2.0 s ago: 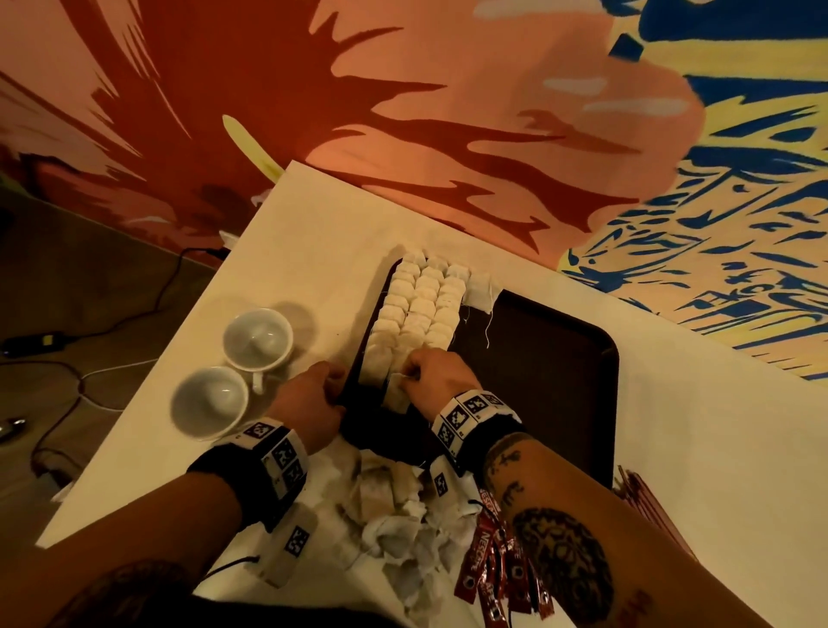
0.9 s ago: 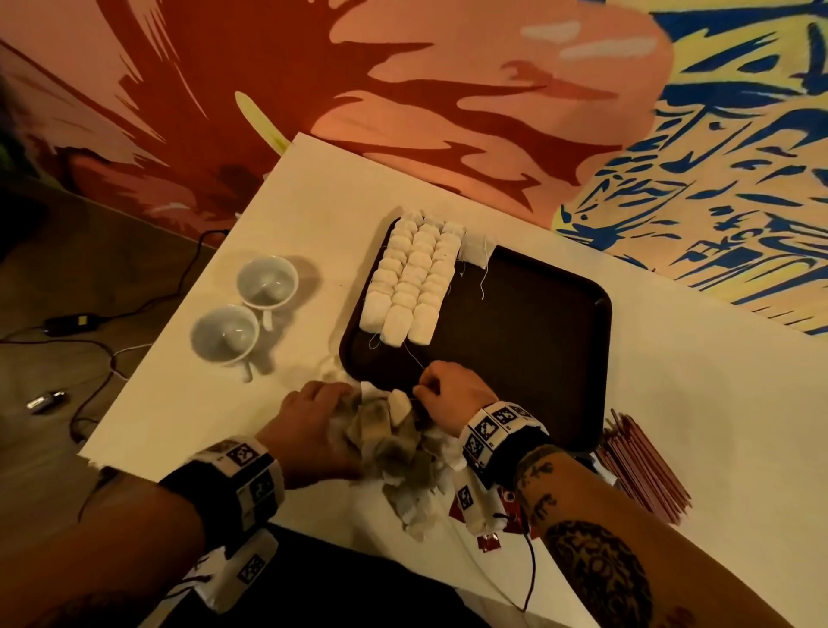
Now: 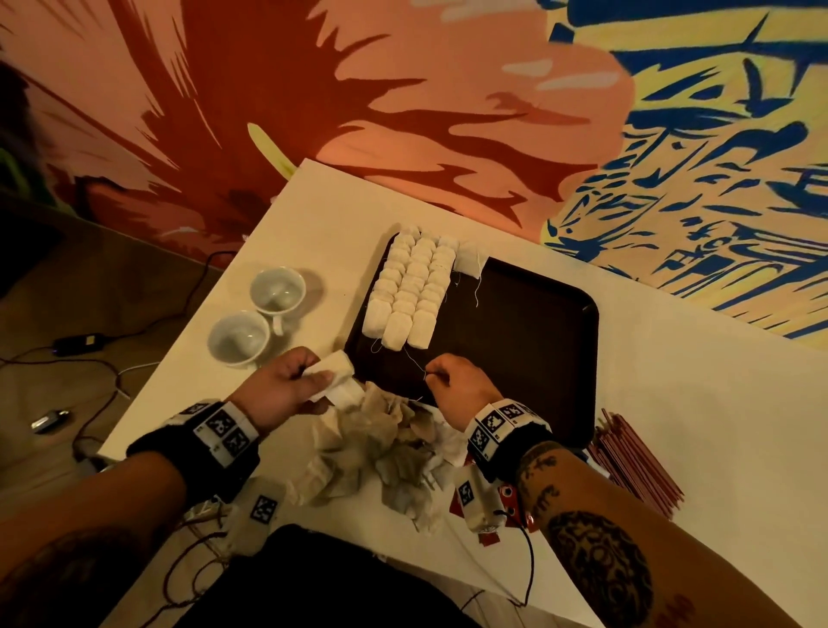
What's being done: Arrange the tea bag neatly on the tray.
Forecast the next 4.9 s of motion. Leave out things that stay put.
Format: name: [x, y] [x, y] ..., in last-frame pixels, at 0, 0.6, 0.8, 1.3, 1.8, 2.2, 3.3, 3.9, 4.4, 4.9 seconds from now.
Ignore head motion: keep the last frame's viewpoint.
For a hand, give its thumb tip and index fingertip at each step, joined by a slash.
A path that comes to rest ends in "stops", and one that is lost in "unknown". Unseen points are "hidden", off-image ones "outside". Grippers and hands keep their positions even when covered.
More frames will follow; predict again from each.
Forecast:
white tea bag: [330, 370] [351, 338] [350, 339] [393, 318] [415, 296] [414, 295] [384, 332] [367, 327] [371, 318] hidden
white tea bag: hidden hidden hidden [355, 317] [378, 291] [383, 286] [329, 320] [320, 329] [327, 323] [351, 320]
left hand: [329, 377]/[325, 379] [356, 353]/[370, 340] [352, 344]/[360, 338] [358, 337]/[371, 307] [409, 284]/[405, 286] [408, 280]/[407, 278] [340, 322]/[346, 322] [330, 334]/[337, 328] [339, 325]/[340, 321] [350, 293]/[356, 302]
right hand: [428, 373]/[425, 368] [358, 357]/[363, 350] [366, 350]/[369, 350] [394, 313]/[406, 316] [418, 293]/[426, 298] [417, 297]/[421, 296] [389, 326]/[391, 320] [376, 318]/[377, 321] [374, 327]/[384, 313] [356, 296]/[358, 290]

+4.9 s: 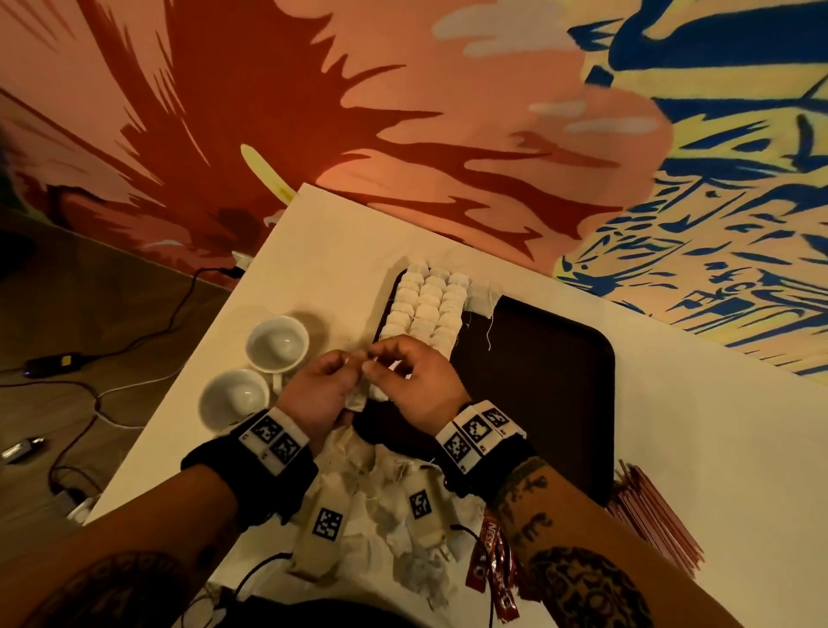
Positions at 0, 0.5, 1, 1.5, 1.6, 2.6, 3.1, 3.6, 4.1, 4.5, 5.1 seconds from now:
white tea bag: [361, 386] [397, 378] [394, 385] [453, 404] [439, 422] [429, 396] stops
white tea bag: hidden hidden hidden hidden hidden [393, 354] [410, 356] [412, 362] [406, 382] [375, 416] [375, 383]
left hand: [360, 354]/[368, 367] [369, 374]/[370, 352] [397, 394]/[401, 390] [361, 384]/[358, 381] [359, 390]/[350, 385] [386, 334]/[402, 318] [387, 293]/[428, 315] [409, 364]/[406, 359] [341, 382]/[350, 379] [354, 404]/[347, 398] [355, 407]/[351, 400]
right hand: [367, 361]/[369, 353] [403, 370]/[412, 358] [395, 377]/[402, 364] [453, 397]/[454, 396] [442, 413]/[444, 413] [431, 353]/[440, 342] [396, 358]/[391, 340] [417, 344]/[412, 344] [411, 365]/[415, 367] [374, 403]/[380, 402] [374, 379]/[380, 381]

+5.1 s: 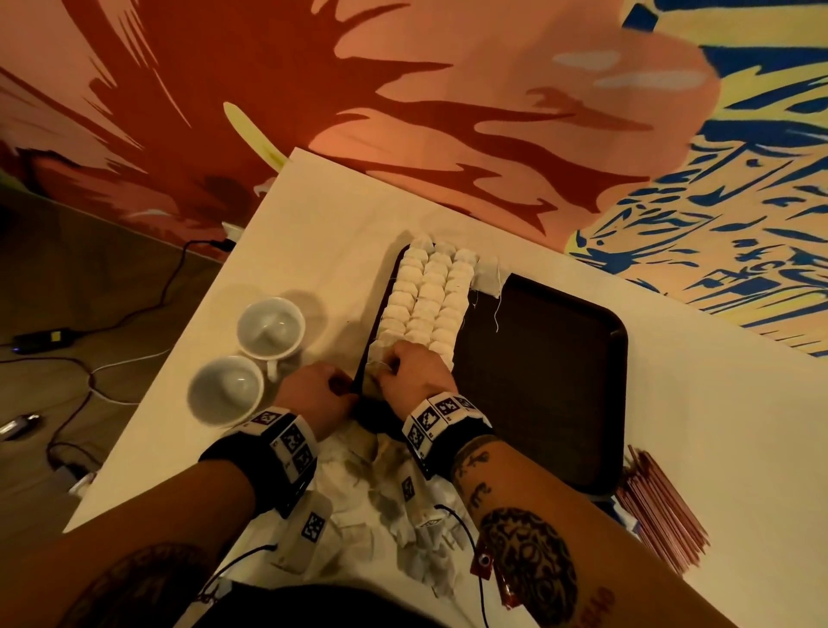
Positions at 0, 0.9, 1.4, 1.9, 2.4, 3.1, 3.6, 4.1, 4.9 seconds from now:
white tea bag: hidden hidden hidden hidden [349, 478] [347, 464] [349, 441] [392, 487] [429, 422]
left hand: [356, 394]/[352, 386] [352, 537]/[346, 420] [351, 537]/[366, 455] [384, 515]/[384, 463] [353, 473]/[351, 473] [363, 421]/[381, 398] [356, 396]/[360, 406] [408, 431]/[436, 439] [376, 448]/[403, 413]
right hand: [376, 364]/[383, 367] [421, 416]/[422, 408] [428, 435]/[430, 415] [449, 433]/[441, 418] [455, 430]/[440, 416] [400, 463]/[389, 473] [384, 472]/[378, 413] [390, 472]/[398, 462] [426, 380]/[440, 389]

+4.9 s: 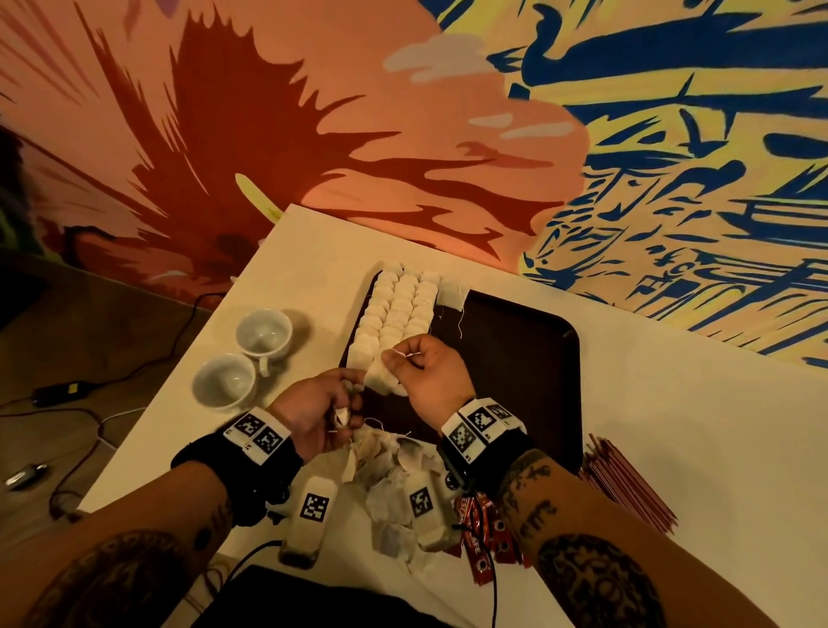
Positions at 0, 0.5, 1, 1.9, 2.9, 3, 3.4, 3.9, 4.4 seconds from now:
white tea bag: [382, 375] [374, 394] [382, 395] [374, 375] [382, 370] stops
white tea bag: [342, 416] [338, 396] [338, 388] [339, 376] [389, 396] [395, 405] [404, 407] [422, 393] [400, 386]
white tea bag: hidden hidden hidden hidden hidden hidden hidden [343, 400] [345, 372]
left hand: [345, 412]/[368, 386] [370, 400]/[361, 404] [339, 385]/[340, 391] [345, 380]/[352, 379] [382, 390]/[386, 387] [394, 404]/[398, 397] [401, 413]/[398, 389] [346, 379]/[356, 367] [348, 383]/[348, 361]
right hand: [382, 350]/[394, 356] [361, 391]/[368, 378] [375, 385]/[379, 383] [366, 347]/[366, 346] [388, 402]/[401, 374] [389, 406]/[392, 379] [397, 408]/[397, 407] [420, 387]/[423, 382] [399, 377]/[402, 373]

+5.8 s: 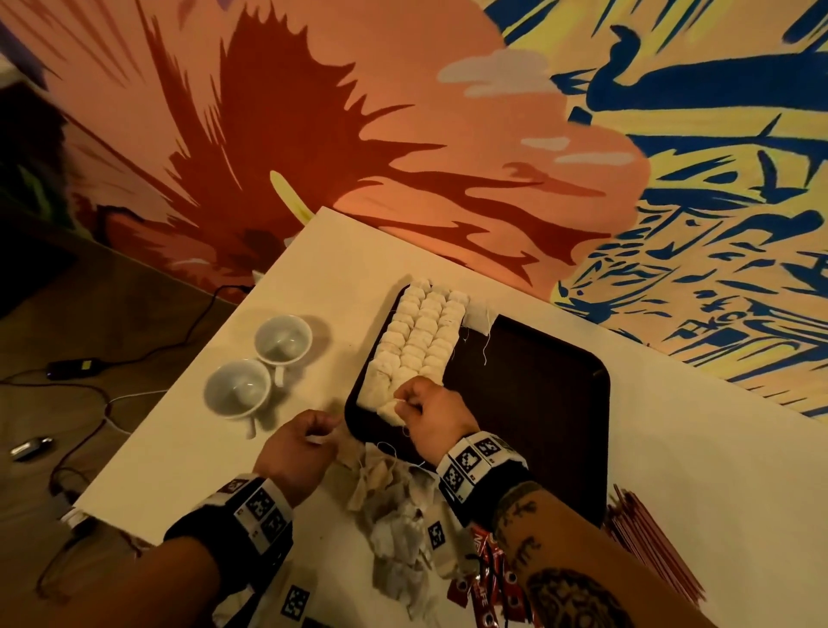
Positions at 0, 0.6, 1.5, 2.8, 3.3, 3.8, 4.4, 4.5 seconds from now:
white tea bag: [392, 410] [369, 410] [367, 404] hidden hidden [371, 397] stops
white tea bag: hidden hidden hidden [405, 422] [406, 432] [397, 444] [388, 418] [385, 418]
left hand: [334, 440]/[339, 427] [364, 449]/[339, 415] [345, 453]/[353, 454] [409, 445]/[412, 426] [401, 428]/[403, 431] [388, 434]/[382, 441] [326, 418]/[336, 393] [327, 416]/[336, 390]
right hand: [398, 400]/[395, 396] [376, 396]/[370, 393] [369, 388]/[376, 386] [415, 410]/[426, 416] [415, 430]/[428, 435] [389, 448]/[395, 447] [392, 412]/[392, 411] [392, 411]/[392, 410]

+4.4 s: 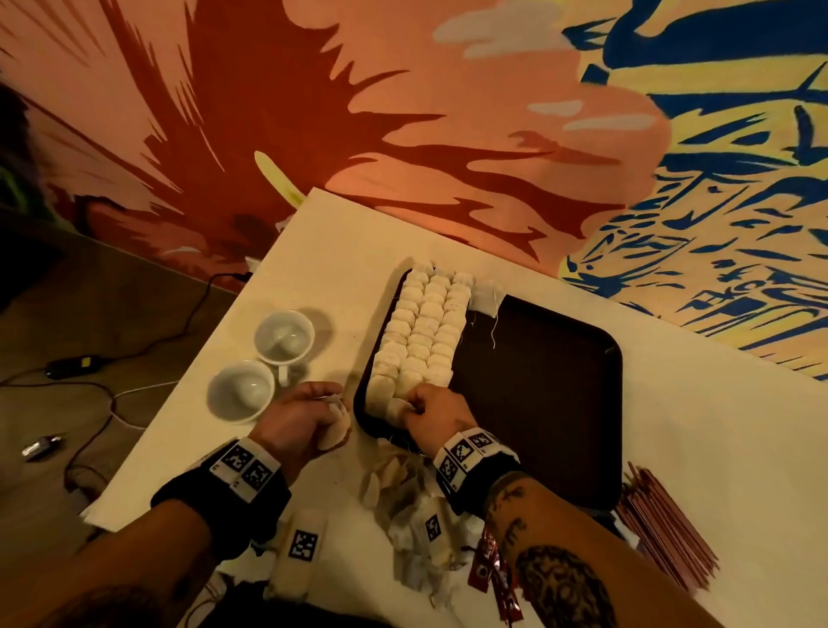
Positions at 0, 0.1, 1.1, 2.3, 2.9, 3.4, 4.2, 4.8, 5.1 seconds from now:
white tea bag: [399, 412] [395, 411] [407, 391] [406, 398] [406, 398] [406, 398] [406, 398] [406, 398] hidden
white tea bag: [334, 423] [337, 419] [371, 400] [457, 419] [433, 429] [427, 415] [431, 423] [436, 430] hidden
white tea bag: hidden hidden hidden [420, 448] hidden hidden [397, 401] [438, 405] [420, 418]
left hand: [335, 418]/[343, 391] [336, 415]/[343, 388] [366, 397]/[361, 381] [423, 441]/[425, 431] [415, 455]/[414, 450] [403, 428]/[394, 427] [404, 413]/[395, 382] [388, 409]/[392, 395] [353, 392]/[354, 392]
right hand: [402, 405]/[402, 404] [402, 403]/[402, 402] [410, 386]/[419, 382] [461, 412]/[465, 413] [436, 417]/[427, 418] [429, 400]/[428, 400] [398, 407]/[401, 398] [450, 390]/[449, 390] [429, 403]/[426, 400]

